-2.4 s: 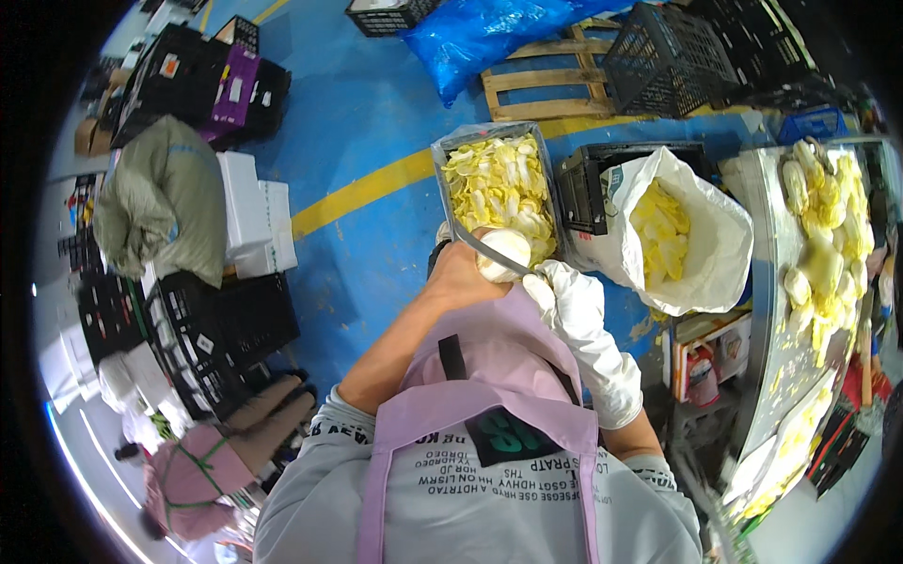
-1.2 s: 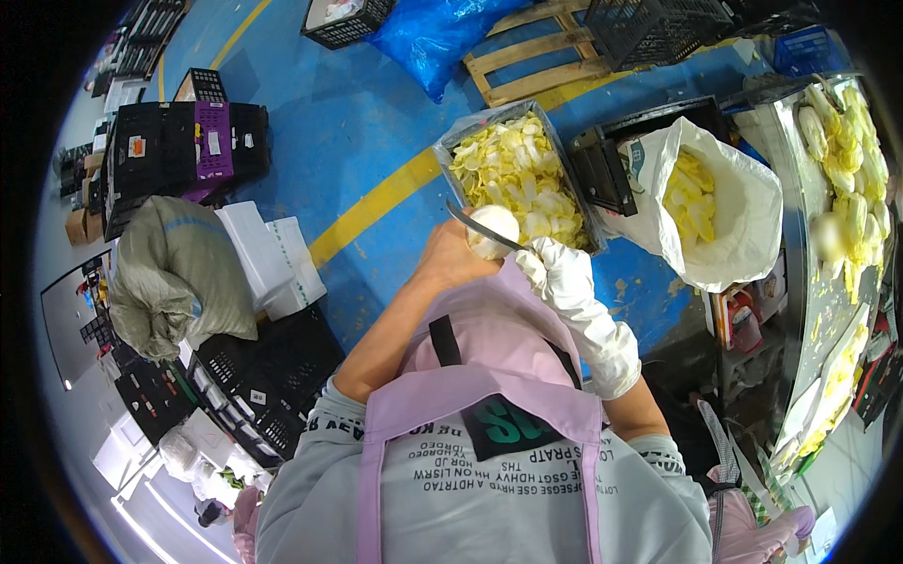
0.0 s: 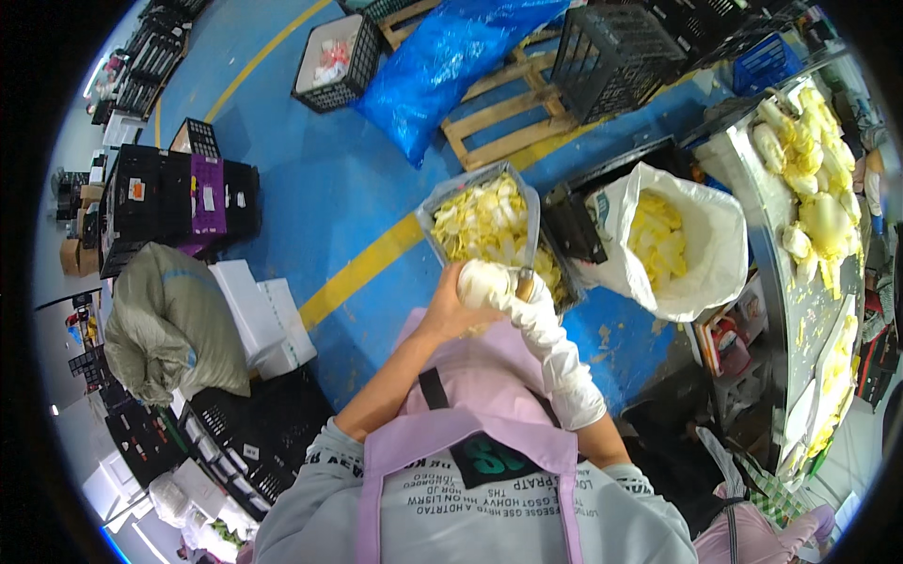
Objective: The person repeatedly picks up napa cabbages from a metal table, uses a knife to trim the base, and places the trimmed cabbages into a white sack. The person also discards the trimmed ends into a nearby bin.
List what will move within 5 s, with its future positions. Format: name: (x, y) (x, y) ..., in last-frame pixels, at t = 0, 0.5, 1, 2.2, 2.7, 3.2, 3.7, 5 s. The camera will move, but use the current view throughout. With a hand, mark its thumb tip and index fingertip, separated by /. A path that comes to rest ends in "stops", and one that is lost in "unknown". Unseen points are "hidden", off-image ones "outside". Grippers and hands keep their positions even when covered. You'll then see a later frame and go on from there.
curved knife with wooden handle: (531, 251) (554, 239) (566, 241) (543, 251) (581, 253) (539, 259) (540, 264) (587, 262)
pale yellow napa cabbage: (483, 288) (485, 286) (485, 300) (488, 278) (488, 284) (486, 289) (500, 267) (530, 277)
left hand: (500, 311)/(475, 262) (501, 289)/(482, 252) (487, 291)/(491, 263) (489, 274)/(484, 249) (475, 266)/(482, 251) (468, 269)/(454, 241) (492, 248)/(483, 227) (516, 268)/(514, 242)
right hand: (496, 297)/(493, 272) (504, 286)/(504, 265) (509, 286)/(511, 285) (504, 297)/(505, 274) (532, 290)/(532, 272) (501, 310)/(512, 277) (512, 287)/(525, 264) (547, 290)/(561, 270)

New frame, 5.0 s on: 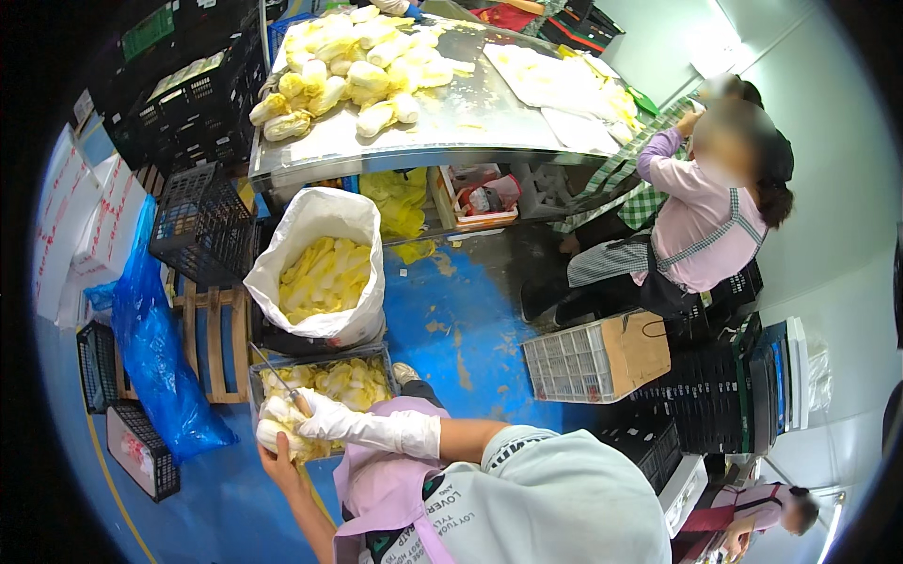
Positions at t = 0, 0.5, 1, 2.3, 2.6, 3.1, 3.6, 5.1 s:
curved knife with wooden handle: (281, 381) (289, 373) (296, 367) (283, 396) (276, 408) (324, 366) (525, 232) (608, 53)
pale yellow napa cabbage: (286, 427) (278, 438) (280, 461) (292, 445) (292, 455) (321, 400) (495, 248) (591, 53)
left hand: (279, 434)/(266, 424) (276, 445)/(272, 436) (267, 470)/(268, 442) (277, 438)/(278, 421) (278, 446)/(279, 431) (301, 405)/(316, 386) (413, 264)/(425, 264) (412, 172)/(413, 176)
right hand: (287, 425)/(285, 402) (293, 417)/(297, 404) (316, 412)/(306, 391) (305, 448)/(297, 433) (300, 455)/(293, 442) (335, 420)/(337, 377) (502, 260)/(497, 246) (596, 47)/(590, 47)

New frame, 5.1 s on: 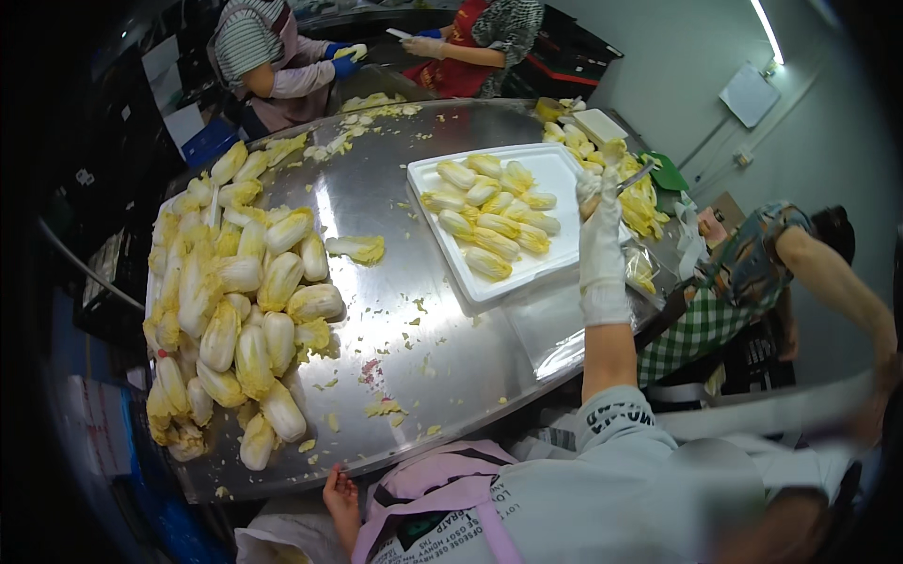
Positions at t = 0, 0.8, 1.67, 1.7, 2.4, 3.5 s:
curved knife with wooden handle: (624, 185) (338, 366) (362, 419) (361, 420) (293, 462) outside
pale yellow napa cabbage: (171, 384) (171, 384) (178, 374) (177, 377) (300, 549) outside
left hand: (332, 470)/(336, 466) (286, 455)/(267, 457) (191, 365)/(168, 363) (189, 365)/(167, 364) outside/(280, 531) outside
right hand: (599, 175)/(586, 173) (351, 401)/(356, 407) (370, 452)/(373, 455) (369, 452)/(373, 455) (319, 480)/(330, 479) outside

